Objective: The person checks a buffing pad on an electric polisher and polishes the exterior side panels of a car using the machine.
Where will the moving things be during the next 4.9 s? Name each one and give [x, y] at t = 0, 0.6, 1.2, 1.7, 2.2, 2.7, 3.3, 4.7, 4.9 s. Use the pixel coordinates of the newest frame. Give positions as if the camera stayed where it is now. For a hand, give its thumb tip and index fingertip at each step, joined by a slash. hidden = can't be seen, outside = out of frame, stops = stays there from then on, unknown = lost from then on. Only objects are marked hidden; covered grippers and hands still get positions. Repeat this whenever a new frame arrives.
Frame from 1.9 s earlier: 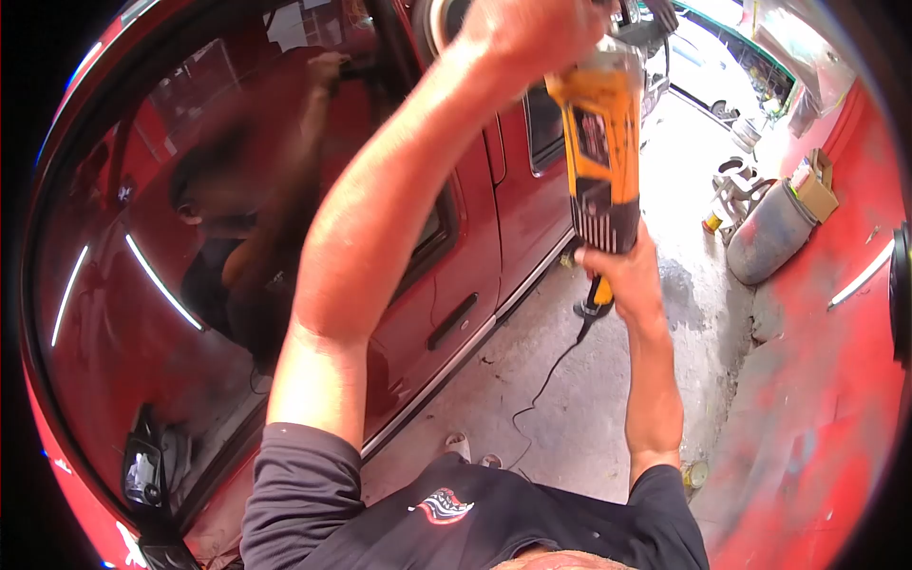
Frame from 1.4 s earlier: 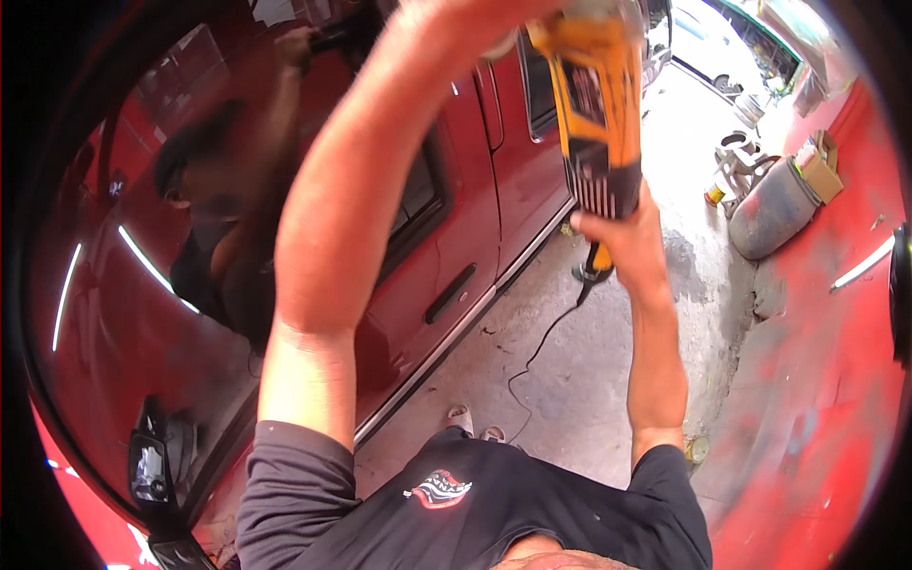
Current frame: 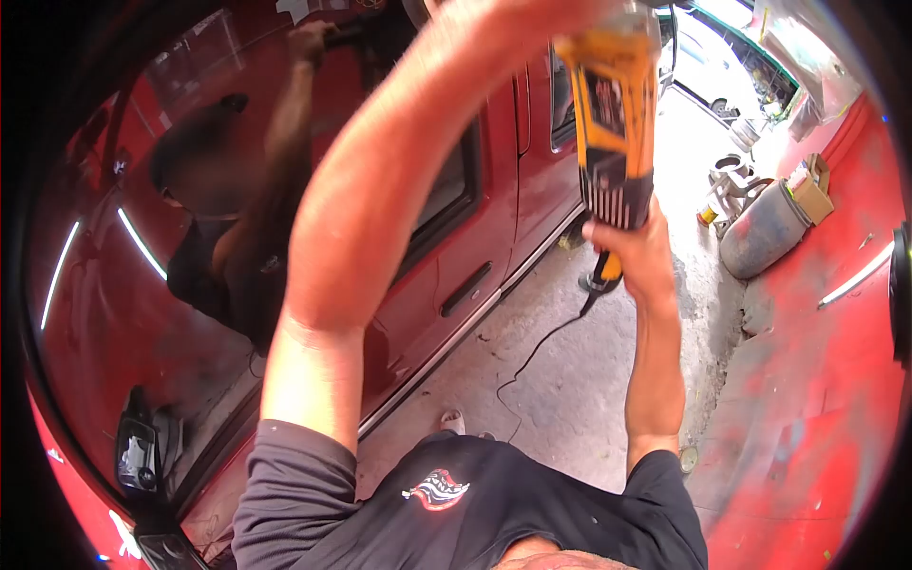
yellow electric polisher with buffing pad: [613, 93] [601, 256] [606, 146] [610, 99] [596, 200] [623, 252] [616, 270] stops
left hand: outside [619, 184]/[622, 165] [611, 7]/outside outside [630, 250]/[645, 224] [651, 301]/[648, 301] [639, 335]/[632, 338] [630, 333]/[626, 328] [633, 325]/[626, 329]
right hand: [586, 244]/[603, 203] [570, 342]/[588, 307] [582, 264]/[604, 218] [582, 225]/[605, 180] [596, 329]/[607, 285] [602, 93]/[588, 61] outside outside outside

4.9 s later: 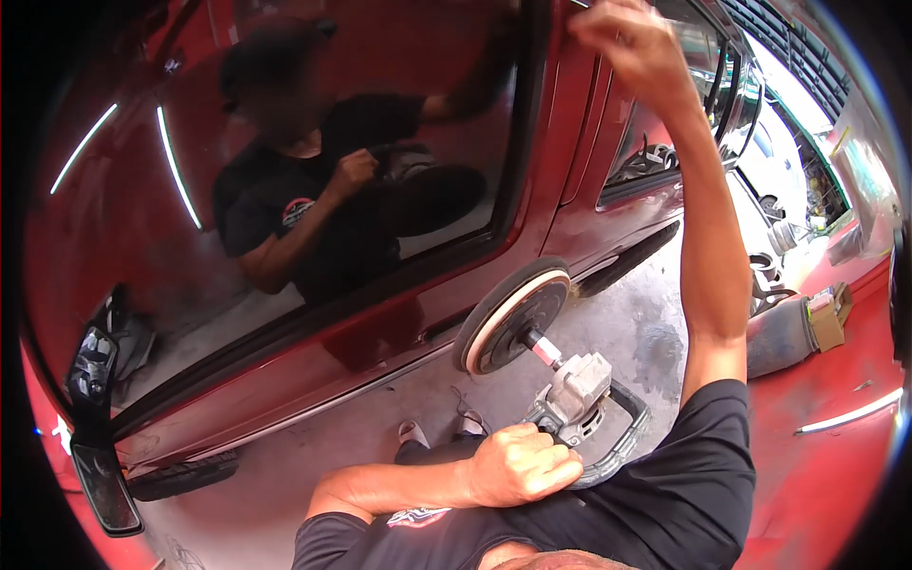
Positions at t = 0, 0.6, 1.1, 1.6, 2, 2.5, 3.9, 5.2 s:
yellow electric polisher with buffing pad: [577, 395] [555, 385] [553, 372] [581, 331] [691, 274] [717, 187] [349, 477] [196, 503]
left hand: [571, 464]/[560, 468] [554, 450]/[577, 444] [548, 408]/[564, 403] [582, 388]/[602, 387] [752, 236]/[770, 213] unknown
right hand: [599, 34]/[582, 17] [535, 468]/[526, 438] [493, 476]/[521, 434] [503, 453]/[536, 409] [555, 420]/[605, 339] [591, 365]/[637, 268] [380, 519]/[381, 502] [259, 533]/[254, 511]

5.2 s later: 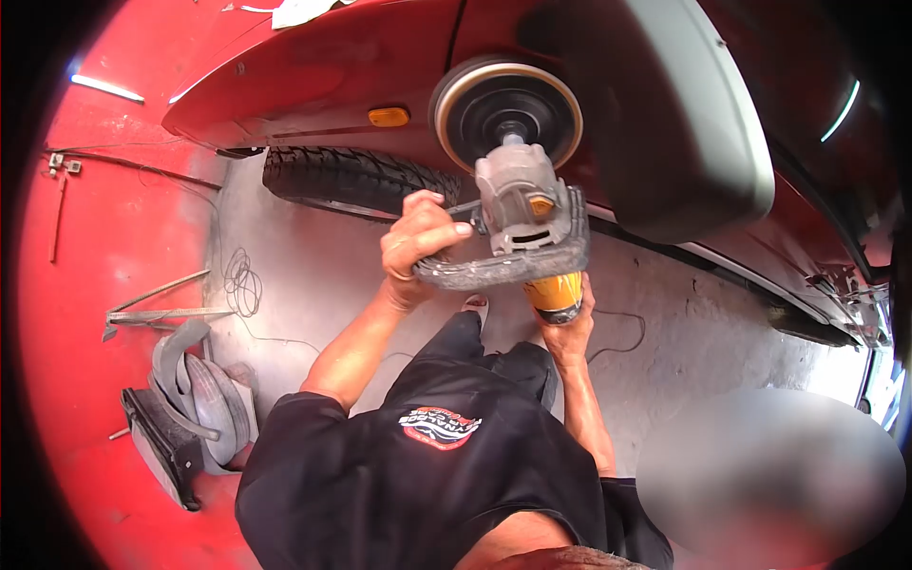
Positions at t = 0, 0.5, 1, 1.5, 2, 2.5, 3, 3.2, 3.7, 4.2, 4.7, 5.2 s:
yellow electric polisher with buffing pad: [520, 202] [448, 158] [393, 175] [428, 198] [557, 239] [690, 304] [492, 231] [513, 240] [635, 309] [470, 230] [562, 240] [533, 205]
left hand: [470, 240]/[470, 229] [381, 191]/[371, 185] [307, 188]/[285, 182] [354, 218]/[350, 197] [546, 250]/[577, 252] [718, 301]/[741, 314] [491, 264]/[502, 263] [519, 273]/[531, 272] [674, 304]/[685, 308] [442, 255]/[462, 252] [530, 250]/[546, 251] [489, 232]/[485, 213]
right hand: [535, 305]/[586, 273] [487, 274]/[542, 232] [429, 290]/[486, 252] [402, 298]/[464, 275] [454, 295]/[510, 286] [579, 297]/[614, 292] [407, 297]/[452, 281] [418, 296]/[464, 283] [548, 295]/[574, 294] [380, 288]/[424, 273] [444, 290]/[494, 286] [464, 300]/[528, 291]

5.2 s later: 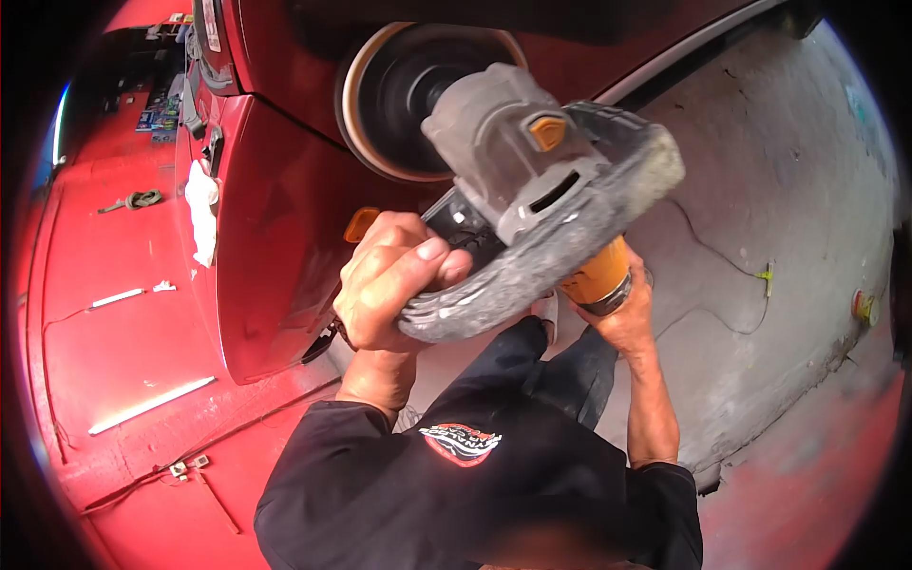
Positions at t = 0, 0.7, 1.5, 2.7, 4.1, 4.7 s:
yellow electric polisher with buffing pad: [513, 164] [450, 228] [731, 32] [400, 219] [493, 266] [622, 166]
left hand: [477, 249]/[435, 245] [438, 319]/[401, 319] [727, 36]/[753, 19] [363, 341]/[314, 338] [495, 307]/[500, 296] [633, 201]/[641, 192]
right hand: [570, 302]/[615, 234] [551, 319]/[580, 249] [684, 185]/[721, 145] [465, 345]/[498, 278] [481, 358]/[506, 316] [553, 287]/[569, 255]

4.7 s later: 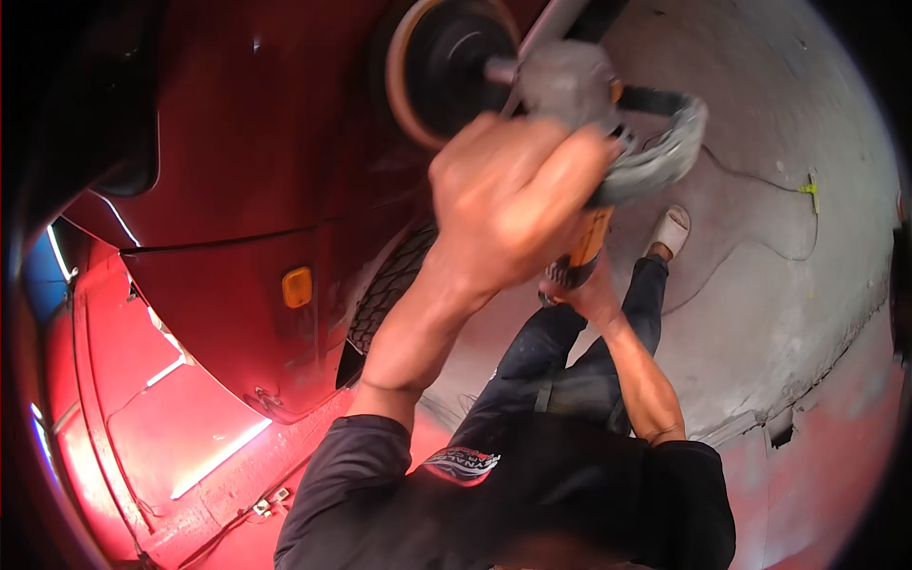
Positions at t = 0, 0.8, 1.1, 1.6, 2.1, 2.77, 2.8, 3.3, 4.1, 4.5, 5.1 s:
yellow electric polisher with buffing pad: [577, 107] [475, 275] [530, 191] [671, 127] [545, 283] [541, 207] [548, 195] [713, 37] [543, 195] [655, 17] outside
left hand: [585, 173]/[588, 156] [476, 335]/[483, 314] [551, 245]/[555, 240] [732, 11]/[730, 14] [599, 191]/[599, 189] [563, 223]/[571, 218] [572, 207]/[584, 199] outside [555, 234]/[568, 209] [677, 18]/outside outside
right hand: [541, 289]/[559, 237] [484, 384]/[498, 332] [498, 351]/[509, 313] [592, 201]/[596, 170] [500, 357]/[503, 323] [495, 370]/[500, 334] [500, 362]/[506, 326] [638, 138]/[641, 112] [551, 341]/[557, 288] [644, 205]/[668, 149] [714, 156]/[736, 107]

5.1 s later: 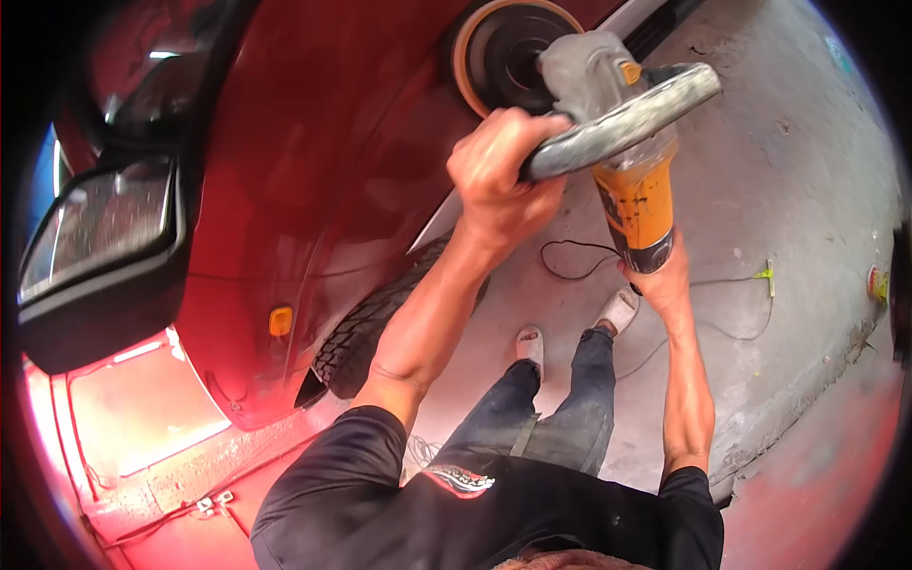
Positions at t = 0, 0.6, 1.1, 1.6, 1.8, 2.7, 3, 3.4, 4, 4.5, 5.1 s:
yellow electric polisher with buffing pad: [610, 114] [406, 325] [420, 295] [590, 49] [660, 15] [456, 296] [579, 201] [725, 31] [624, 186] [502, 338] [511, 320]
left hand: [562, 144]/[555, 129] [385, 389]/[362, 387] [365, 382]/[355, 387] [516, 20]/outside unknown
right hand: [622, 263]/[655, 219] [511, 380]/[524, 332] [492, 383]/[518, 326] [555, 281]/[601, 210] [576, 240]/[623, 172] [457, 416]/[472, 365] [512, 344]/[535, 286] [640, 140]/[649, 113] unknown

